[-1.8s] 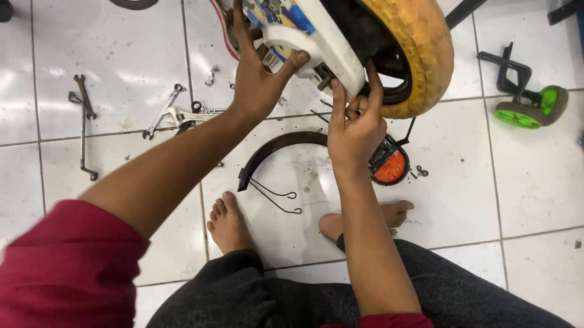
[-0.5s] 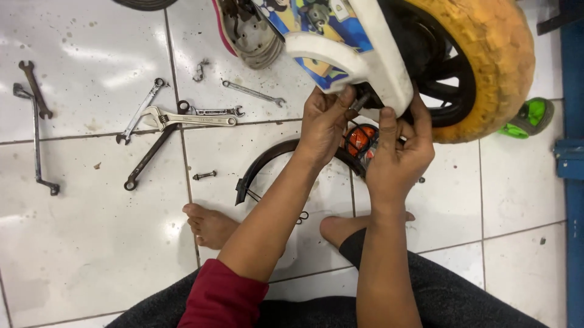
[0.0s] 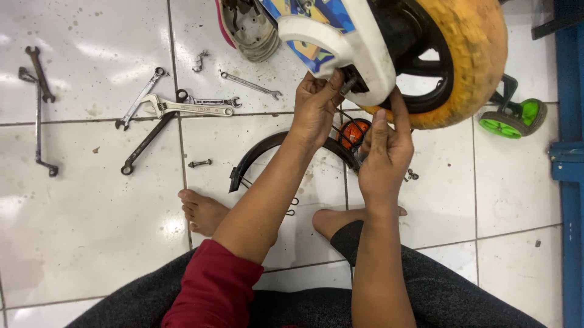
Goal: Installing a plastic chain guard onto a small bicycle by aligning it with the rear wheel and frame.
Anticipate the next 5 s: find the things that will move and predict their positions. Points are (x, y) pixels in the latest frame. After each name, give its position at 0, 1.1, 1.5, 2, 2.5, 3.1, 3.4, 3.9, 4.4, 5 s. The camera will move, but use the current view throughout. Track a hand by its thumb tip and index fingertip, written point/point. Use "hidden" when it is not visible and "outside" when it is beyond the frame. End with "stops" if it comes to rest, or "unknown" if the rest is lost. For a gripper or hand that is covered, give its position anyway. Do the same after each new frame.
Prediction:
white plastic chain guard with blue cartoon print: (330, 27) (326, 21) (322, 29) (316, 24) (308, 6) outside outside (334, 3) (352, 13) outside
left hand: (341, 74)/(335, 62) (332, 80)/(332, 66) (335, 85)/(333, 70) (338, 88)/(336, 75) (299, 53)/(325, 51) outside outside (290, 93)/(316, 6) (329, 101)/(385, 47) (298, 31)/(353, 34)
right hand: (387, 115)/(392, 89) (376, 116)/(417, 102) (370, 102)/(387, 104) (371, 104)/(384, 115) (372, 108)/(387, 117) (367, 102)/(384, 114) (370, 100)/(388, 111) (380, 99)/(396, 109) (379, 104)/(395, 110) (387, 117)/(410, 111)

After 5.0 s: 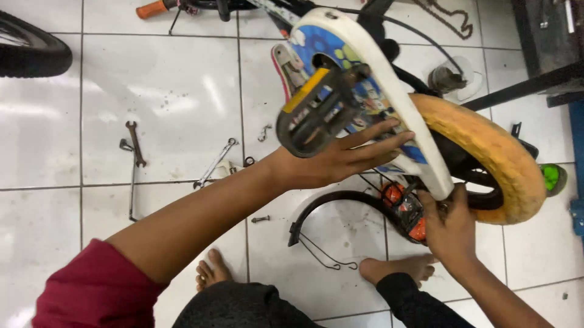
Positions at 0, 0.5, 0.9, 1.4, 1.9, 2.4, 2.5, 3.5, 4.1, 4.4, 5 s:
white plastic chain guard with blue cartoon print: (381, 102) (409, 119) (403, 114) (393, 120) (392, 117) (386, 120) (386, 122) (389, 120) (383, 120) (382, 119) (382, 127)
left hand: (360, 142)/(407, 152) (320, 134)/(351, 118) (337, 59)/(349, 25) (347, 64)/(355, 40) (337, 57)/(354, 28) (334, 68)/(353, 31) (328, 73)/(355, 30) (323, 56)/(343, 28) (346, 30)/(352, 26) (348, 30)/(350, 28) (346, 39)/(356, 21)
right hand: (423, 197)/(442, 191) (440, 206)/(464, 203) (434, 204)/(457, 199) (427, 199)/(453, 206) (425, 203)/(450, 207) (426, 202)/(445, 211) (426, 202)/(444, 214) (426, 205)/(441, 224) stops

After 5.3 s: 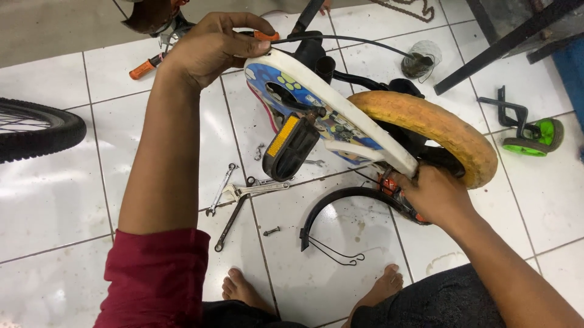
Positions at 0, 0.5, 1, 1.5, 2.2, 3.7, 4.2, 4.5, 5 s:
white plastic chain guard with blue cartoon print: (333, 115) (331, 113) (331, 116) (335, 121) (344, 131) (339, 139) (339, 136) stops
left hand: (264, 51)/(270, 33) (262, 47)/(271, 27) (265, 50)/(273, 32) (271, 52)/(274, 33) (277, 65)/(286, 65) (274, 72)/(278, 78) (266, 64)/(276, 77) (268, 93)/(276, 78) (272, 87)/(278, 75)
right hand: (398, 177)/(419, 192) (397, 177)/(416, 191) (398, 177)/(417, 194) (397, 178)/(418, 196) (405, 187)/(423, 207) (413, 199)/(426, 217) (412, 198)/(424, 214) (410, 196)/(423, 208) (409, 195)/(420, 207)

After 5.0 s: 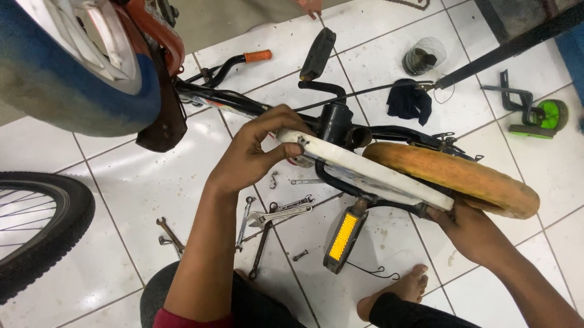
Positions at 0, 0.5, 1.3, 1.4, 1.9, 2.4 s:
left hand: (304, 153)/(310, 139) (307, 161)/(311, 137) (291, 124)/(296, 134) (299, 135)/(301, 140) (299, 132)/(305, 135) (300, 109)/(297, 120)

